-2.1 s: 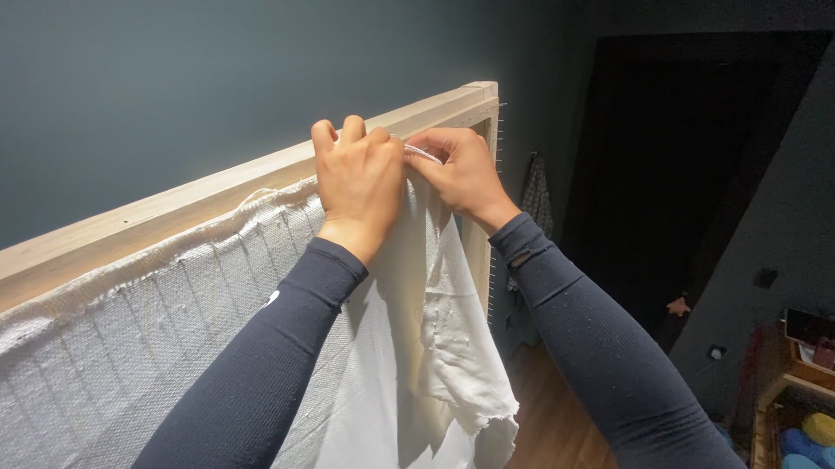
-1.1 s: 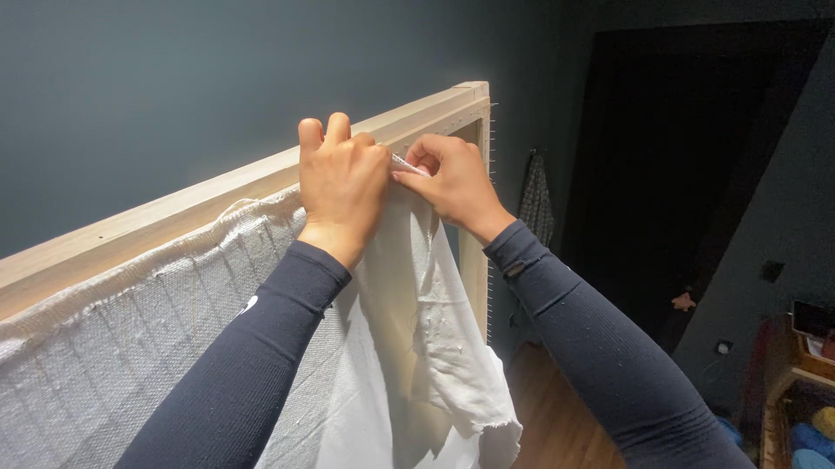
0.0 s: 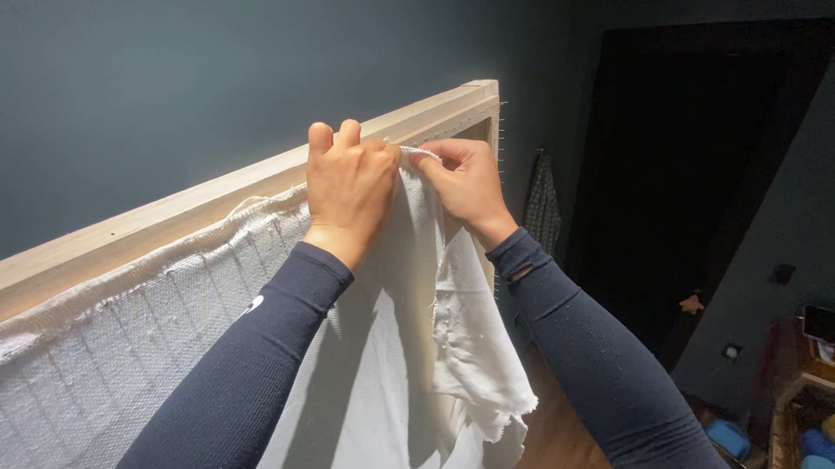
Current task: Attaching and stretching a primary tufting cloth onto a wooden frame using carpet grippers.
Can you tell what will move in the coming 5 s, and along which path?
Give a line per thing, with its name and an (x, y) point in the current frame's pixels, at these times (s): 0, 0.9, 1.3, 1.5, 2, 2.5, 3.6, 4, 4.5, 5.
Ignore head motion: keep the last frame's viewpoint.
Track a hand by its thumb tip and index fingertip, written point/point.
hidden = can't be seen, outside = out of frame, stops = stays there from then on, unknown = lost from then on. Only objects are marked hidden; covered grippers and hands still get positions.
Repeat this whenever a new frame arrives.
left hand: (384, 159)/(382, 173) (393, 161)/(391, 170) (393, 160)/(389, 167) (390, 162)/(387, 167) (379, 196)/(367, 152) (382, 160)/(379, 161) (385, 160)/(381, 171) (390, 160)/(384, 168) stops
right hand: (415, 156)/(410, 155) (414, 158)/(416, 159) (407, 159)/(407, 163) (406, 160)/(414, 172) (420, 166)/(417, 170) (406, 170)/(403, 169) (412, 163)/(407, 161) (411, 161)/(408, 159) (419, 156)/(419, 150) (422, 155)/(418, 150)

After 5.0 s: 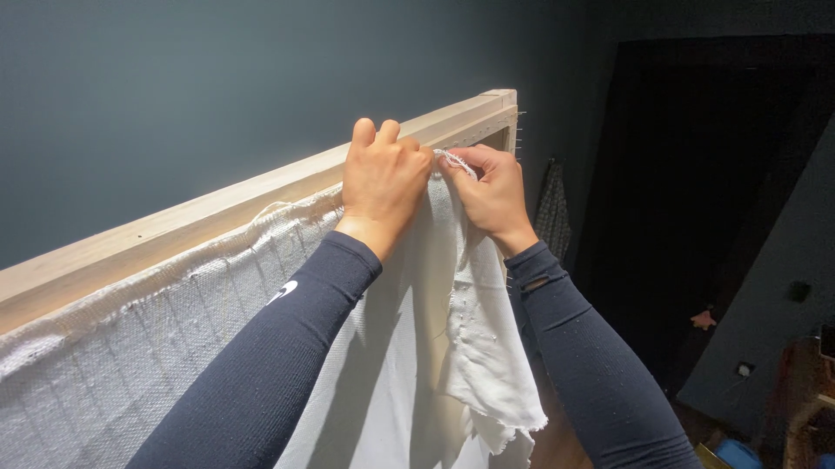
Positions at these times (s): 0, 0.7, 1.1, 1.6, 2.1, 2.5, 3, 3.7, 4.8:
left hand: (415, 161)/(413, 171) (414, 162)/(413, 173) (411, 163)/(412, 170) (421, 167)/(412, 173) (421, 166)/(415, 175) (415, 164)/(410, 175) (423, 184)/(415, 160) (425, 173)/(418, 170) (423, 163)/(419, 173)
right hand: (446, 160)/(442, 155) (441, 160)/(439, 155) (431, 163)/(430, 164) (443, 174)/(441, 167) (449, 160)/(445, 156) (442, 157)/(438, 152) (438, 159)/(450, 176) (437, 182)/(431, 186) (447, 157)/(446, 153)

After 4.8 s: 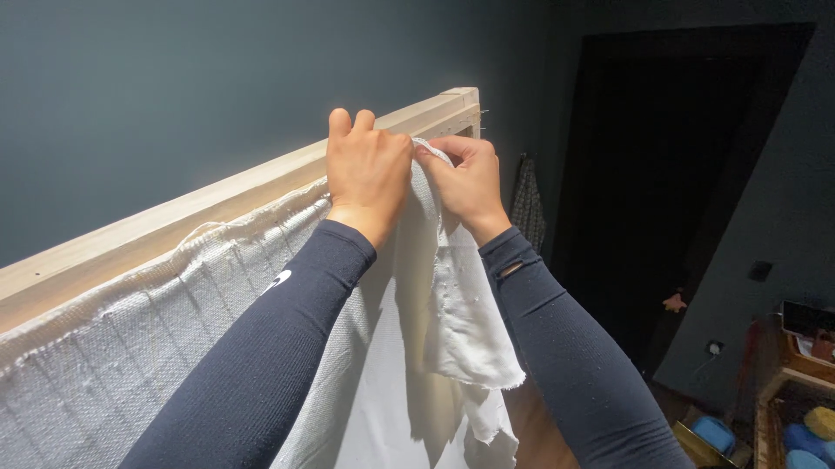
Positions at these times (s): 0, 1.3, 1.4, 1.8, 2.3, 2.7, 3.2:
white tufting cloth: (342, 336) (343, 343) (345, 342) (346, 338) (346, 335) (347, 335) (295, 302)
left hand: (396, 157)/(392, 167) (400, 157)/(394, 162) (402, 148)/(396, 158) (401, 148)/(396, 159) (401, 148)/(399, 159) (404, 152)/(401, 161) (424, 214)/(420, 183)
right hand: (420, 149)/(418, 145) (424, 161)/(422, 157) (425, 154)/(421, 152) (429, 149)/(425, 146) (429, 147)/(425, 144) (427, 152)/(431, 162) (432, 162)/(441, 158)

